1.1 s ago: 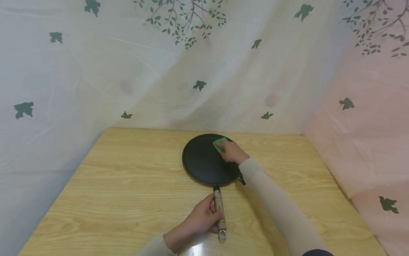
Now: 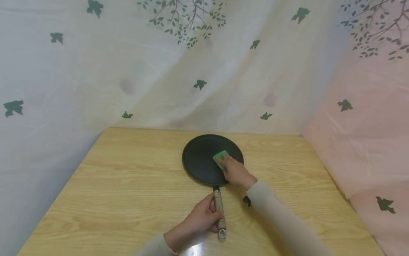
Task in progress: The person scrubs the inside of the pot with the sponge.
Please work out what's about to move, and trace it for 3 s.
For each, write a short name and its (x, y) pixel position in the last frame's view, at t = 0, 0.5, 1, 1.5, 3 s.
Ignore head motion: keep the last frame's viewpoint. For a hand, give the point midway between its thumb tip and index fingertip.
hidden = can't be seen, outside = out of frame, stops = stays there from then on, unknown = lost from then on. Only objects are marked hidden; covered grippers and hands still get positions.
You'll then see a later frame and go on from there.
green sponge: (221, 159) (214, 163) (199, 165) (194, 164) (255, 151)
right hand: (220, 164) (211, 168) (197, 171) (192, 169) (251, 151)

